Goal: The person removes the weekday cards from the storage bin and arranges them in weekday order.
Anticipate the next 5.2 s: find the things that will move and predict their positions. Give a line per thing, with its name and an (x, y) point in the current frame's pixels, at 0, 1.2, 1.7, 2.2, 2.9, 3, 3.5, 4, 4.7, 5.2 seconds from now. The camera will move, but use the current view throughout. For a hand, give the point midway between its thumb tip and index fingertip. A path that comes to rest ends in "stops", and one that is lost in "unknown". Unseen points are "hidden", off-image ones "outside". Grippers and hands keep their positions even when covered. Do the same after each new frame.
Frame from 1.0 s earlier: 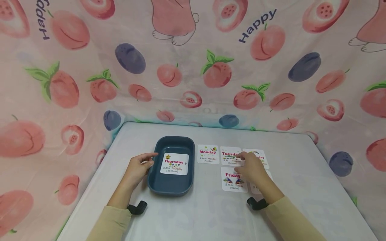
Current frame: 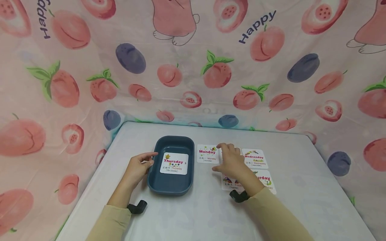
right hand: (216, 157) (187, 149) (177, 149) (171, 150) (166, 152) (165, 153) (169, 157) (171, 157) (170, 154) (170, 153)

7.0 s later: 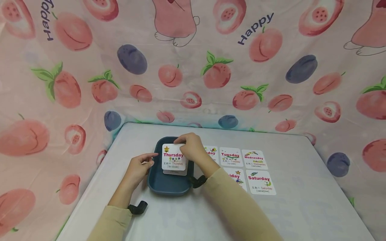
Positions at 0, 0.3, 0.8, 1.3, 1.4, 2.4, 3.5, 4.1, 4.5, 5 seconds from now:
Thursday card: (174, 157) (180, 156) (186, 157) (195, 158) (198, 159) (212, 169) (209, 175) stops
right hand: (180, 145) (185, 143) (191, 144) (201, 145) (203, 146) (215, 158) (212, 165) (213, 166) (212, 165) (212, 159)

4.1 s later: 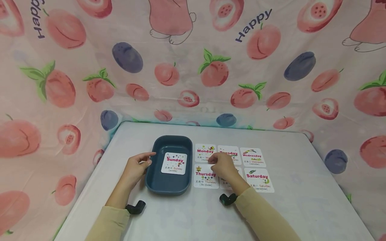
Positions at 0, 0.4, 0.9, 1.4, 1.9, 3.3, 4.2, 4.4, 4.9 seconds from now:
right hand: (211, 165) (210, 165) (210, 158) (206, 152) (201, 148) (170, 146) (167, 154) (169, 156) (171, 157)

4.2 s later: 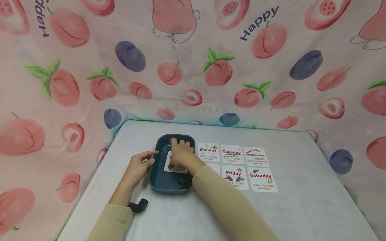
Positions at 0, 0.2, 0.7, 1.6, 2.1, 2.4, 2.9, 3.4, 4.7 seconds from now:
Sunday card: (176, 162) (176, 162) (175, 162) (173, 160) (172, 159) (171, 158) (169, 158) (172, 159) (197, 179)
right hand: (170, 153) (172, 155) (174, 156) (173, 152) (171, 148) (171, 148) (172, 148) (178, 147) (203, 167)

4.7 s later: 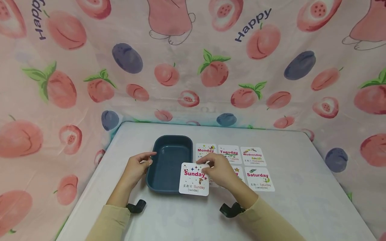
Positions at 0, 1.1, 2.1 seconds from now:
Sunday card: (194, 179) (207, 200) (207, 203)
right hand: (201, 167) (212, 187) (212, 192)

